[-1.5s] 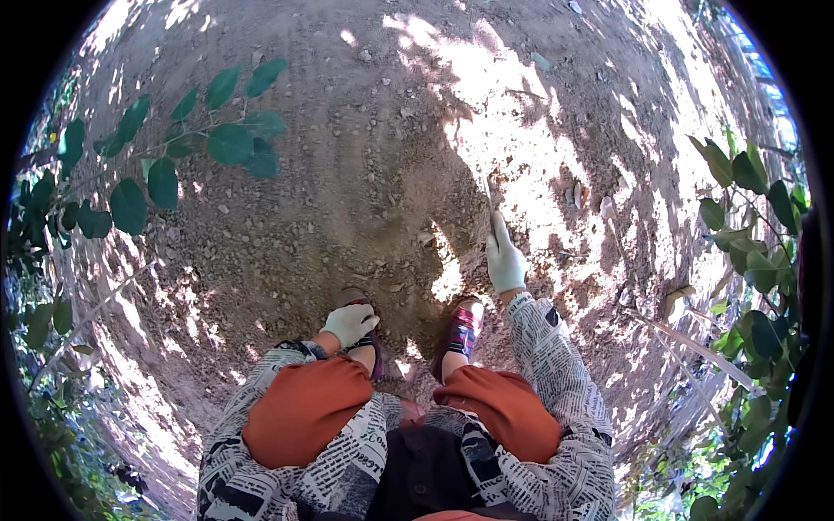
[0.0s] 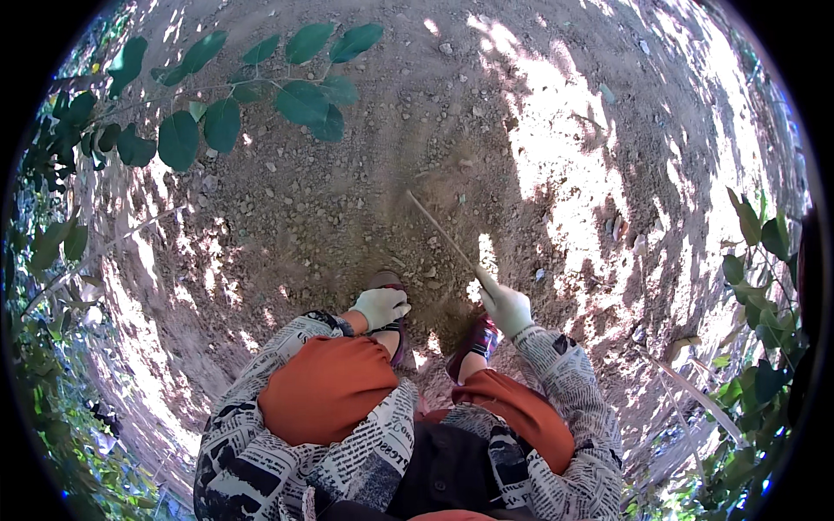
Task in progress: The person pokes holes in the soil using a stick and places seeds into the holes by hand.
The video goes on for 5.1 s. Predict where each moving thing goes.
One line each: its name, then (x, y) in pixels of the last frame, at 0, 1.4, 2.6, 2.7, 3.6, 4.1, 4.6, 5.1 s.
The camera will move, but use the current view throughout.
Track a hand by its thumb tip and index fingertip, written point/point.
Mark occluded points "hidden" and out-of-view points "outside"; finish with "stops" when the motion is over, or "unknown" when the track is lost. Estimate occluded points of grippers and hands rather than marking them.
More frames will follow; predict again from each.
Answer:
small hand hoe with thin metal shaft: (447, 237) (397, 192) (571, 223) (575, 234) (564, 235) stops
small brownish stones: (616, 228) (616, 228) (616, 228) (616, 228) (620, 226) (637, 245) (633, 236) hidden
left hand: (387, 370)/(386, 362) (407, 317)/(404, 312) (407, 296)/(397, 297) (406, 296)/(397, 297) (393, 304)/(390, 300) (386, 306)/(383, 303) (379, 304)/(375, 302) (389, 303)/(387, 299)
right hand: (482, 295)/(480, 269) (433, 261)/(432, 229) (558, 283)/(569, 264) (560, 297)/(572, 279) (616, 227)/(617, 224) (634, 248)/(639, 248) (627, 241)/(632, 239) (488, 421)/(493, 420)

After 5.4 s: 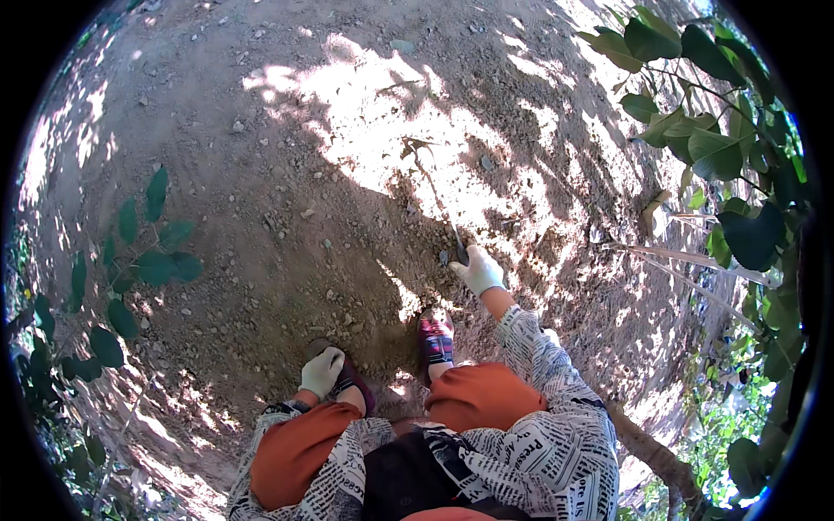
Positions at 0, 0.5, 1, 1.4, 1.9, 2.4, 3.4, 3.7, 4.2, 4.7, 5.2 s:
small hand hoe with thin metal shaft: (440, 204) (520, 113) (515, 241) (538, 179) (540, 226) (525, 235) (426, 231) (403, 130) (310, 76) (285, 118) (347, 110)
left hand: (341, 358)/(339, 355) (339, 361)/(338, 358) (342, 360)/(341, 356) (335, 362)/(334, 357) (340, 359)/(338, 355) (342, 363)/(337, 356) (334, 452)/(334, 430) (280, 397)/(280, 378) (242, 359)/(249, 352) (214, 400)/(222, 385) (208, 418)/(219, 396)
right hand: (454, 264)/(469, 253) (507, 167)/(520, 149) (507, 305)/(519, 279) (524, 216)/(536, 197) (529, 275)/(538, 255) (514, 282)/(525, 260) (464, 290)/(465, 263) (458, 180)/(447, 154) (365, 121)/(391, 125) (318, 142)/(336, 148) (413, 123)/(422, 114)

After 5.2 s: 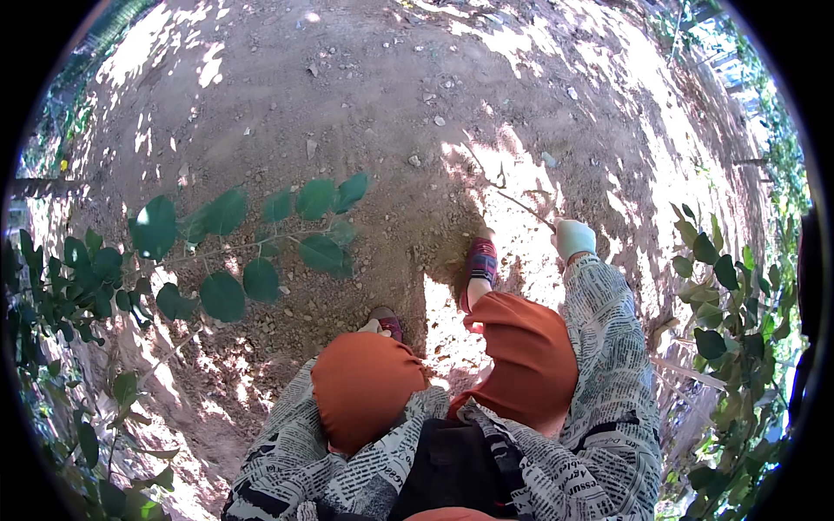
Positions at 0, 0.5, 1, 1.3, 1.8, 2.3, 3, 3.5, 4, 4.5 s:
small hand hoe with thin metal shaft: (524, 207) (557, 181) (524, 268) (533, 206) (513, 233) (530, 206) (548, 218) (511, 180) (485, 175) (482, 221)
left hand: (413, 398)/(427, 382) (450, 373)/(464, 352) (364, 290)/(360, 275) (469, 413)/(482, 391) (406, 359)/(406, 334) (505, 242)/(506, 239) (490, 208)/(493, 200) (392, 243)/(391, 240) (307, 380)/(303, 381) (348, 276)/(338, 285)
right hand: (554, 233)/(559, 228) (551, 201)/(559, 198) (517, 322)/(526, 309) (523, 245)/(534, 232) (509, 259)/(517, 245) (523, 240)/(513, 241) (536, 254)/(527, 264) (512, 229)/(520, 215) (488, 222)/(493, 201) (506, 274)/(505, 255)

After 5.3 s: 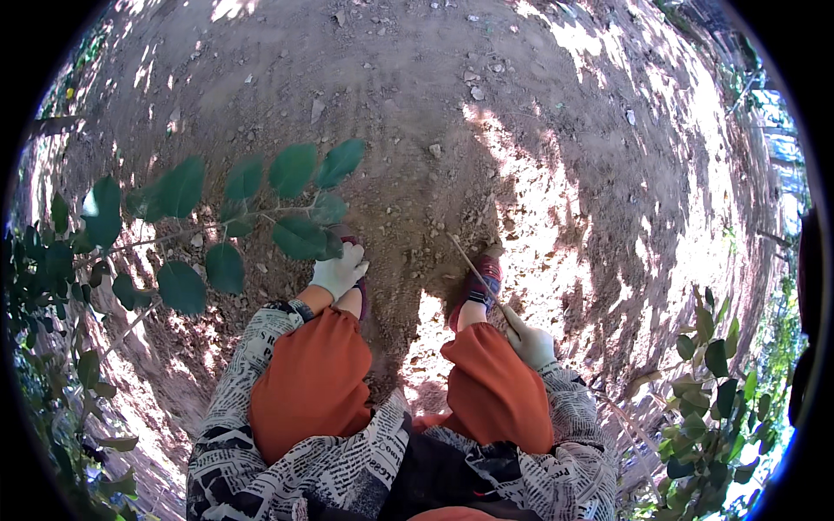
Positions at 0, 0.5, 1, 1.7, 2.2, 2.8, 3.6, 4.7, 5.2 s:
small hand hoe with thin metal shaft: (472, 267) (458, 164) (457, 209) (425, 238) (399, 99) (397, 195) (354, 153) (538, 117) (504, 189)
right hand: (507, 331)/(506, 304) (471, 225)/(476, 198) (493, 277)/(491, 252) (471, 298)/(466, 269) (410, 154)/(416, 132) (429, 236)/(424, 209) (390, 190)/(387, 167) (536, 159)/(542, 147) (503, 243)/(512, 220)

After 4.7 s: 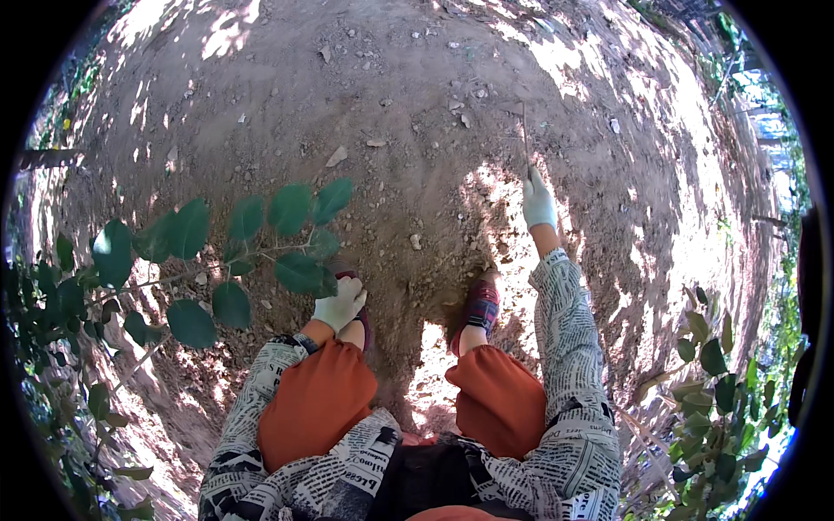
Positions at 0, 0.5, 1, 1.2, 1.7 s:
small hand hoe with thin metal shaft: (526, 138) (499, 213) (526, 174) (487, 207) (490, 224)
right hand: (527, 181)/(532, 168) (501, 267)/(508, 243) (515, 227)/(523, 211) (507, 269)/(508, 247) (507, 283)/(509, 260)

